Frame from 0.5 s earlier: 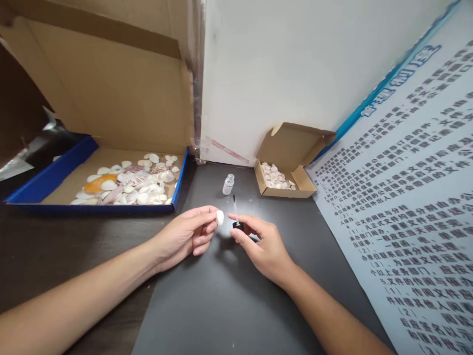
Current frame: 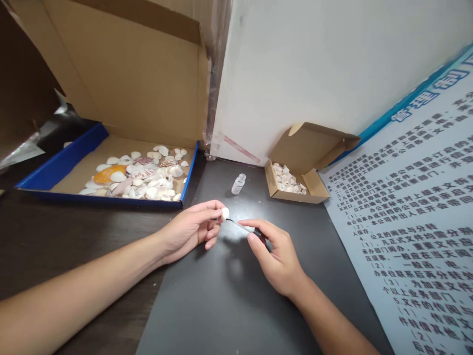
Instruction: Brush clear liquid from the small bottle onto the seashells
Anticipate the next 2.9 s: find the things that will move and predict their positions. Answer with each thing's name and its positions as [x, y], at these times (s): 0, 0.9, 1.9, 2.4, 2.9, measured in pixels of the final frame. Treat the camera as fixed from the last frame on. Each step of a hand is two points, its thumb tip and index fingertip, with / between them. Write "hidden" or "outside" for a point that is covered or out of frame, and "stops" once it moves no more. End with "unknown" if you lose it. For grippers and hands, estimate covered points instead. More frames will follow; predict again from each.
right hand: [250, 237]/[238, 228] [248, 236]/[245, 230] stops

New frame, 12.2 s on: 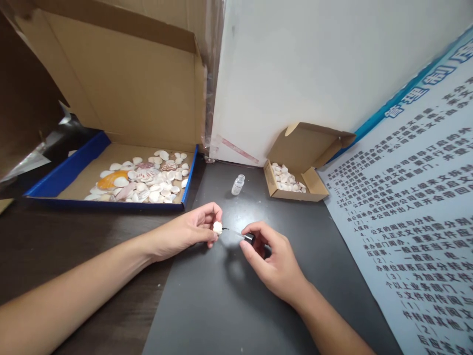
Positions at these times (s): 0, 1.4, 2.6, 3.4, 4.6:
left hand: [223, 237]/[219, 225] [229, 227]/[226, 223] stops
right hand: [245, 245]/[243, 240] [248, 242]/[245, 236] [248, 239]/[242, 233] [246, 238]/[241, 233] [249, 235]/[245, 233]

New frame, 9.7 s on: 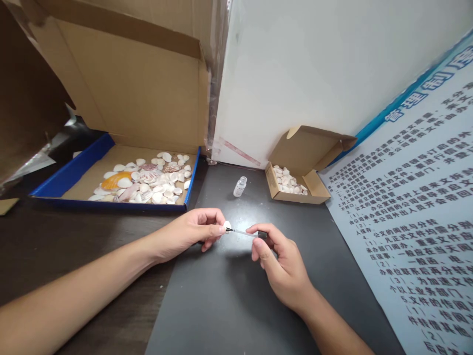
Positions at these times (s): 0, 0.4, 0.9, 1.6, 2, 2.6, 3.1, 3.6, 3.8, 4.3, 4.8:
small brush with black cap: [251, 234] [251, 232] [251, 230] [250, 235] [248, 236] [249, 236] [248, 236] [248, 236] [248, 235] [249, 226] [247, 211]
small white seashell: [227, 226] [225, 226] [223, 226] [220, 227] [219, 227] [220, 230] [222, 229] [222, 224] [222, 223] [234, 217] [230, 211]
left hand: [230, 229]/[222, 233] [228, 228]/[224, 231] [225, 230]/[222, 231] [225, 233]/[217, 230] [221, 232]/[216, 231] [227, 233]/[215, 233] [229, 231]/[219, 234] [229, 227]/[222, 228] [229, 226]/[222, 226] [235, 223]/[234, 224] [230, 214]/[227, 219]
right hand: [253, 239]/[246, 235] [252, 238]/[246, 234] [252, 236]/[246, 233] [251, 241]/[244, 237] [250, 240]/[243, 238] [249, 243]/[243, 238] [245, 246]/[239, 240] [245, 244]/[239, 239] [245, 242]/[240, 238] [250, 230]/[250, 234] [250, 208]/[250, 214]

